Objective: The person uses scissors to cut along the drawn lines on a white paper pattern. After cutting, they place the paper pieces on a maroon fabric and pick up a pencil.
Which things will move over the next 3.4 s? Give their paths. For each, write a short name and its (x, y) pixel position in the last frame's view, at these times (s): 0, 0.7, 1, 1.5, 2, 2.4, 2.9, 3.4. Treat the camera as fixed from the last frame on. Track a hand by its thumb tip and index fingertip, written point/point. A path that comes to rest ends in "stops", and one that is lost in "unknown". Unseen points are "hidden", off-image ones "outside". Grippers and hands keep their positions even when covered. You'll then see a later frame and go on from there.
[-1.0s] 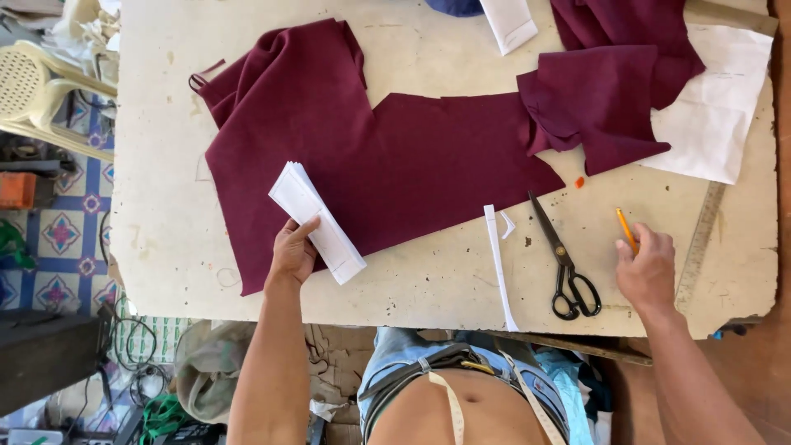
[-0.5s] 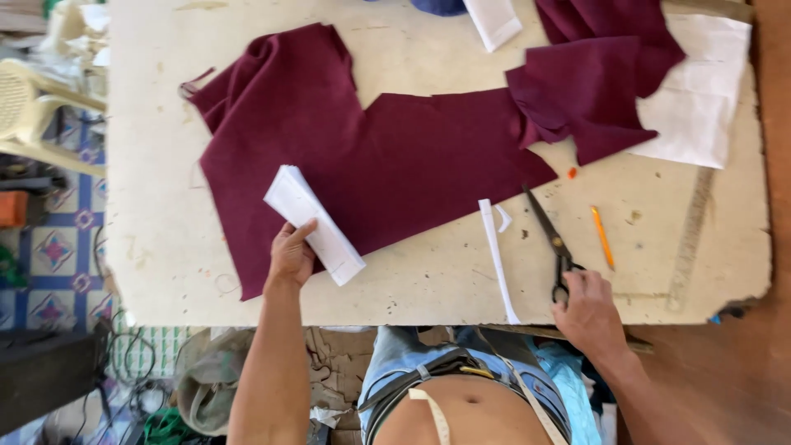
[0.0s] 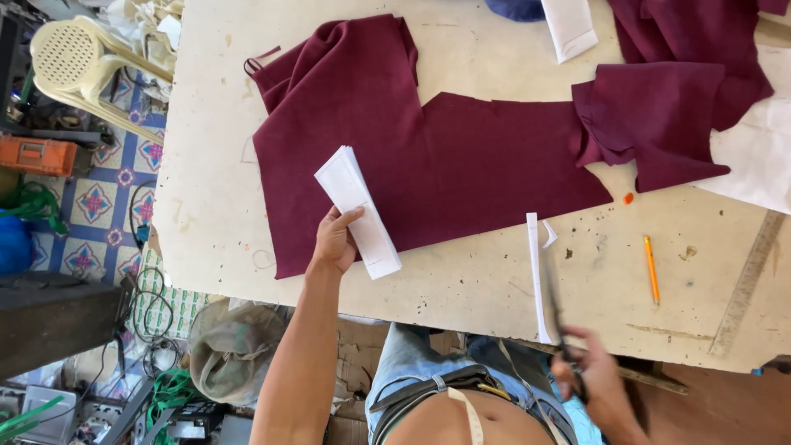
stack of white paper pattern pieces: (358, 211) (378, 216) (378, 214) (380, 215) (377, 211) (368, 208) (368, 183) (499, 162)
black tailor's scissors: (559, 329) (462, 275) (463, 269) (448, 222) (442, 173) (434, 155) (502, 229) (588, 343)
large maroon fabric: (352, 142) (352, 142) (352, 142) (352, 142) (352, 142) (352, 142) (313, 131) (342, 137)
left hand: (362, 210)/(354, 198) (382, 215)/(376, 201) (383, 215)/(376, 200) (384, 214)/(378, 199) (383, 209)/(377, 197) (374, 205)/(366, 195) (377, 186)/(368, 172) (508, 158)/(490, 154)
right hand: (547, 368)/(558, 329) (447, 295)/(462, 290) (448, 286)/(463, 286) (431, 241)/(449, 244) (428, 185)/(442, 197) (416, 164)/(434, 178) (493, 264)/(501, 260) (590, 384)/(596, 378)

